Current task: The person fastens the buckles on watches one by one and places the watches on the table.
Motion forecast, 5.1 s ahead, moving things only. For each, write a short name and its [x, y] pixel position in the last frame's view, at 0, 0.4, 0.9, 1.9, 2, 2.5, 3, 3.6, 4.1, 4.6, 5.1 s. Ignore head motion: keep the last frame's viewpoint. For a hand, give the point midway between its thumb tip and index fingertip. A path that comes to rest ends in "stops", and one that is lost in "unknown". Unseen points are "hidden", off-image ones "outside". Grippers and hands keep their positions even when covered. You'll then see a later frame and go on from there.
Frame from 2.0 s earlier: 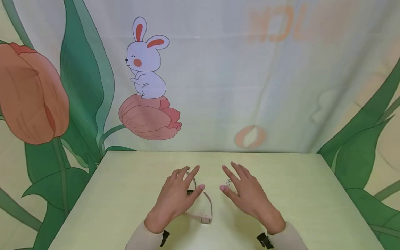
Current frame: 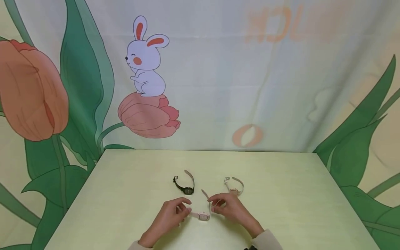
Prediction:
pink wristwatch: [203, 217] [203, 217] [203, 217] [202, 207] [202, 206] [202, 204] [203, 201] [206, 192] stops
left hand: [188, 198] [187, 200] [186, 203] [186, 194] [186, 191] [187, 183] [186, 177] [187, 174] [187, 171] [192, 169] [191, 165]
right hand: [205, 196] [205, 198] [205, 199] [207, 195] [207, 194] [207, 189] [206, 183] [216, 173] [215, 169] [218, 168] [215, 164]

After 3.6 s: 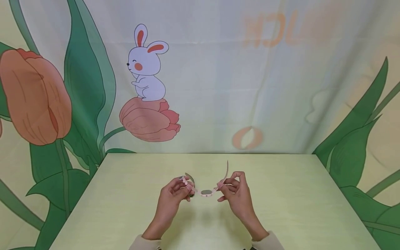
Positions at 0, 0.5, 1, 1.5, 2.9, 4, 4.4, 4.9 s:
pink wristwatch: [206, 193] [207, 192] [209, 191] [206, 190] [211, 193] [213, 195] stops
left hand: [188, 176] [187, 173] [192, 171] [192, 167] [200, 167] [208, 173] [209, 173] [203, 170]
right hand: [216, 175] [215, 171] [218, 169] [215, 165] [216, 169] [212, 174] [212, 174] [212, 178]

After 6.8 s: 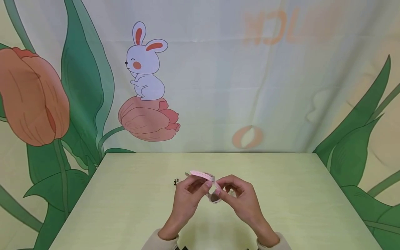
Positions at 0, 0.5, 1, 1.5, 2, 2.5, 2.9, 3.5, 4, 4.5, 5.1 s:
pink wristwatch: [214, 194] [212, 193] [209, 194] [212, 192] [214, 189] [214, 187] [217, 183] [218, 184] [217, 185] [210, 191] [211, 191]
right hand: [210, 181] [209, 181] [212, 181] [212, 177] [212, 176] [213, 175] [214, 173] [214, 175] [211, 177] stops

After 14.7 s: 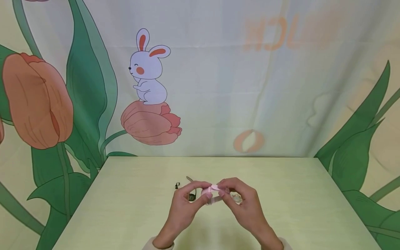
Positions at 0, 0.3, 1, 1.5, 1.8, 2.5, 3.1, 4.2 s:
pink wristwatch: [212, 194] [211, 195] [212, 197] [215, 195] [215, 195] [215, 197] [215, 198] [213, 203]

